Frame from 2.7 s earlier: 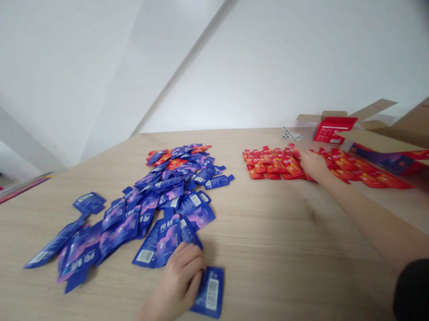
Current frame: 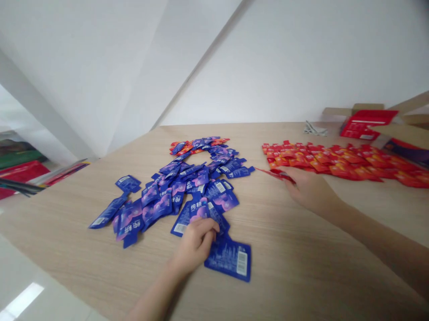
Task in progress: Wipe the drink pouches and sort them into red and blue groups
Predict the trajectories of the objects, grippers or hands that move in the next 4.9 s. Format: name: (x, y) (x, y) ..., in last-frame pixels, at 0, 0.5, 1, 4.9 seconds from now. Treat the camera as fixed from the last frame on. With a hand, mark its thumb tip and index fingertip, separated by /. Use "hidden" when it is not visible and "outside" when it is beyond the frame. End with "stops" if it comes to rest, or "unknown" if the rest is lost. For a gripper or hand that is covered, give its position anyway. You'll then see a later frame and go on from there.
red drink pouch: (276, 175) (330, 245) outside hidden
left hand: (210, 228)/(219, 236) (302, 269)/(315, 279) (330, 250)/(410, 317) unknown
right hand: (284, 180)/(274, 172) (327, 252)/(311, 240) (359, 296)/(338, 293) (207, 163)/(209, 157)

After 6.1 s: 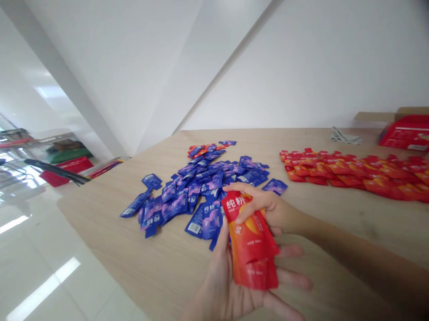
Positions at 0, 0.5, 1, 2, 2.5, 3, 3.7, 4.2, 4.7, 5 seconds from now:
red drink pouch: (255, 269) (343, 255) (394, 267) outside hidden hidden hidden hidden hidden hidden
red drink pouch: (246, 227) (314, 241) (345, 241) (425, 187) hidden hidden hidden hidden hidden hidden
red drink pouch: hidden hidden hidden hidden hidden hidden (205, 154) (210, 162) (247, 156) (348, 225)
blue drink pouch: hidden hidden hidden hidden hidden hidden hidden (208, 158) (241, 153) (327, 206)
left hand: (228, 218)/(280, 232) (377, 297)/(350, 261) outside/(381, 262) outside unknown
right hand: (246, 218)/(238, 220) (353, 227)/(329, 193) (394, 242)/(395, 251) outside unknown

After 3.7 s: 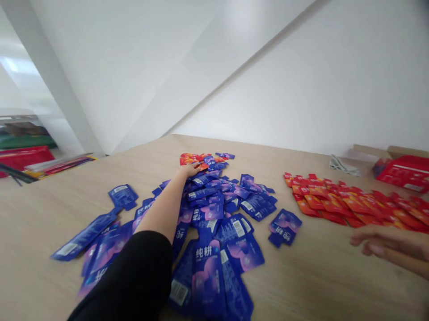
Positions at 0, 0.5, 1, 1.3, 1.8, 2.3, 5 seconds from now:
red drink pouch: (200, 167) (208, 178) (261, 180) outside outside outside hidden
blue drink pouch: hidden (206, 174) (256, 176) (422, 296) outside outside hidden
left hand: (200, 172)/(199, 167) (205, 183)/(202, 177) (255, 192)/(251, 188) outside outside outside outside

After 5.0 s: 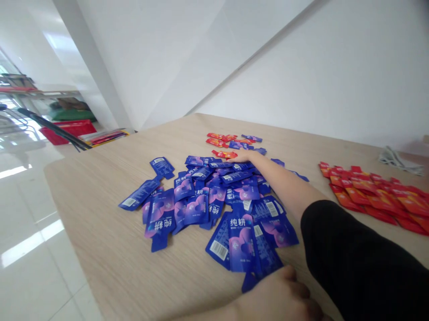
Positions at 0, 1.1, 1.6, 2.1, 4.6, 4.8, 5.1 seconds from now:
red drink pouch: hidden (310, 242) outside outside hidden hidden hidden
red drink pouch: hidden (239, 158) (239, 158) (239, 158) hidden (231, 151) (270, 126)
left hand: outside (345, 254)/(350, 245) outside unknown

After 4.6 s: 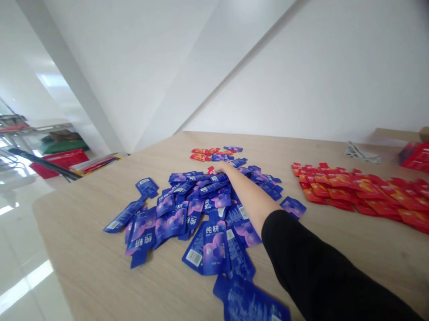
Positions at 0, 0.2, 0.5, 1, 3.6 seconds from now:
red drink pouch: hidden (215, 164) (239, 140) (319, 277) hidden

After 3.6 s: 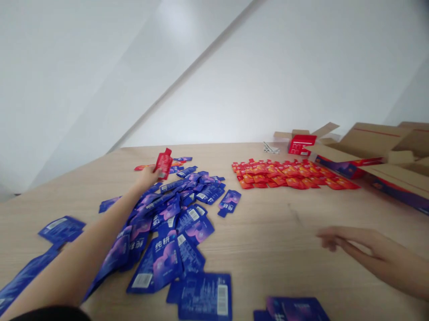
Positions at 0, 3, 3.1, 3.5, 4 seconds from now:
red drink pouch: (163, 164) hidden (325, 180) hidden hidden
red drink pouch: hidden hidden (172, 170) (204, 161) (306, 191)

